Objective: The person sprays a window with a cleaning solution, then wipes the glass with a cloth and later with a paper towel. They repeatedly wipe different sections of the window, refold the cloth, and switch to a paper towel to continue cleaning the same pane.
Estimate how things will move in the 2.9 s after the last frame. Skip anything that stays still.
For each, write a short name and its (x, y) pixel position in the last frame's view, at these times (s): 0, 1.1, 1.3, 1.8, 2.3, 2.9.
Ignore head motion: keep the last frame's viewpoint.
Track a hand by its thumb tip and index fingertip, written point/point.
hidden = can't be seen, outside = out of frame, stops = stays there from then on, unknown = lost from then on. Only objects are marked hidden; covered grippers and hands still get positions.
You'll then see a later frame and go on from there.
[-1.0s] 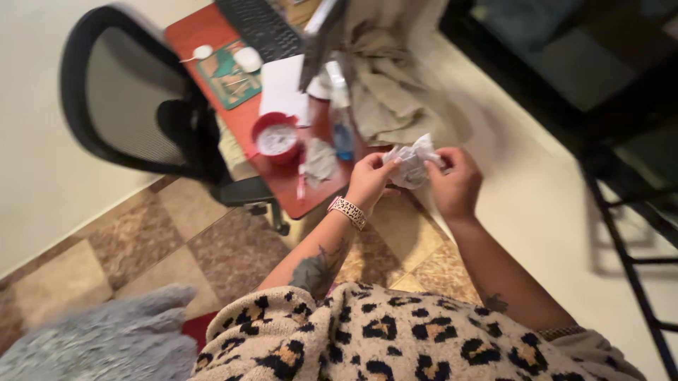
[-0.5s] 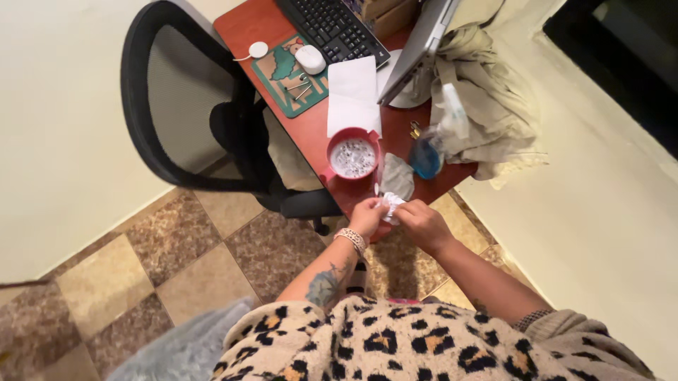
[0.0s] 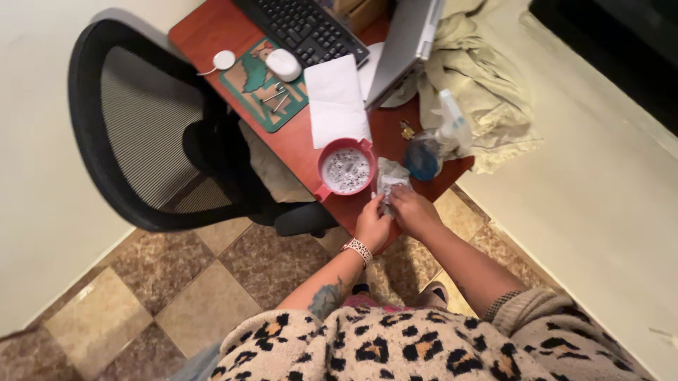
crumpled white paper towel: (389, 195) (401, 177) stops
left hand: (389, 217)/(383, 192) outside outside outside outside outside
right hand: (395, 206)/(388, 197) outside outside outside outside outside

